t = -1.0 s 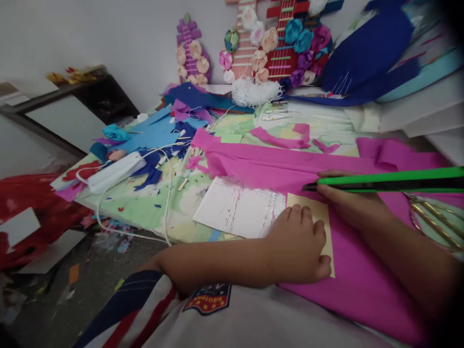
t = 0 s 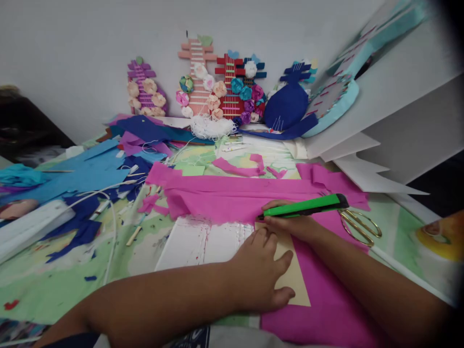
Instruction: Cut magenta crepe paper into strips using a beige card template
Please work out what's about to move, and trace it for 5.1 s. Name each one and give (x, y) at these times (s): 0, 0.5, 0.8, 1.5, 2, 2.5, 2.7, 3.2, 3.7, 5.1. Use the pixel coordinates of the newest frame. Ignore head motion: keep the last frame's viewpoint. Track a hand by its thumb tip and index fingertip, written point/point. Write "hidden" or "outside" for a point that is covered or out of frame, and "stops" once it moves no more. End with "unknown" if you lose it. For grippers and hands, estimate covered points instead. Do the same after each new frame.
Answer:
right hand: (265, 218)/(262, 212) (266, 218)/(263, 210) (264, 220)/(261, 214) (266, 219)/(264, 213) (267, 220)/(264, 215) (268, 219)/(265, 215) (268, 217)/(265, 215) (268, 222)/(266, 216) (268, 221)/(267, 219) (272, 221)/(272, 215)

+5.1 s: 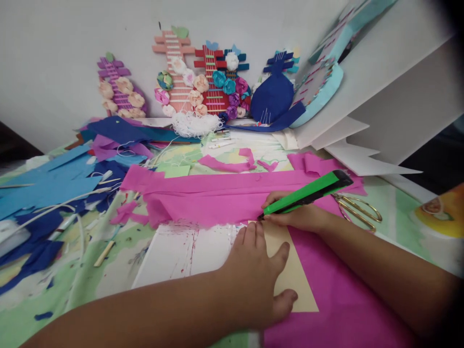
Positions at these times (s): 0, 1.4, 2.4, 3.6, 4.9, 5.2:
green and black utility knife: (307, 194) (314, 190) (314, 192) (317, 190) (319, 186) (318, 185)
right hand: (265, 218)/(265, 211) (273, 214)/(270, 206) (275, 218)/(268, 210) (275, 218)/(271, 211) (275, 213)/(275, 211) (275, 212)/(276, 212)

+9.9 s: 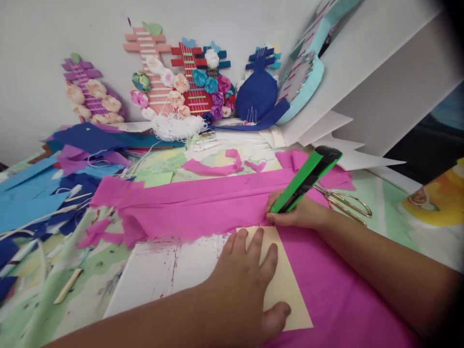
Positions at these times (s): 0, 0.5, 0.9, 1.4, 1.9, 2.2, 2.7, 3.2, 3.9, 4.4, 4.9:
right hand: (268, 218)/(269, 216) (266, 219)/(267, 217) (267, 218)/(268, 218) (274, 211)/(281, 217) (269, 217)/(282, 218) (265, 219)/(279, 218) (272, 213)/(286, 217) (271, 214)/(284, 218) (266, 223)/(282, 223) stops

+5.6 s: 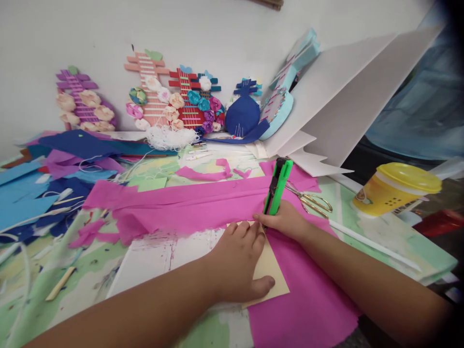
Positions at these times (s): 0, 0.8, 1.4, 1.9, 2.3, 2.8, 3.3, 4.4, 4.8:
green and black utility knife: (278, 188) (274, 187) (280, 188) (289, 188) (302, 191) (303, 201) (301, 202) (295, 200) (302, 201)
right hand: (255, 216)/(264, 219) (254, 216)/(265, 218) (255, 217)/(267, 220) (264, 204)/(268, 208) (265, 212)/(266, 210) (268, 217)/(274, 221) (265, 218)/(267, 215) (263, 217)/(274, 223) (267, 215)/(275, 221)

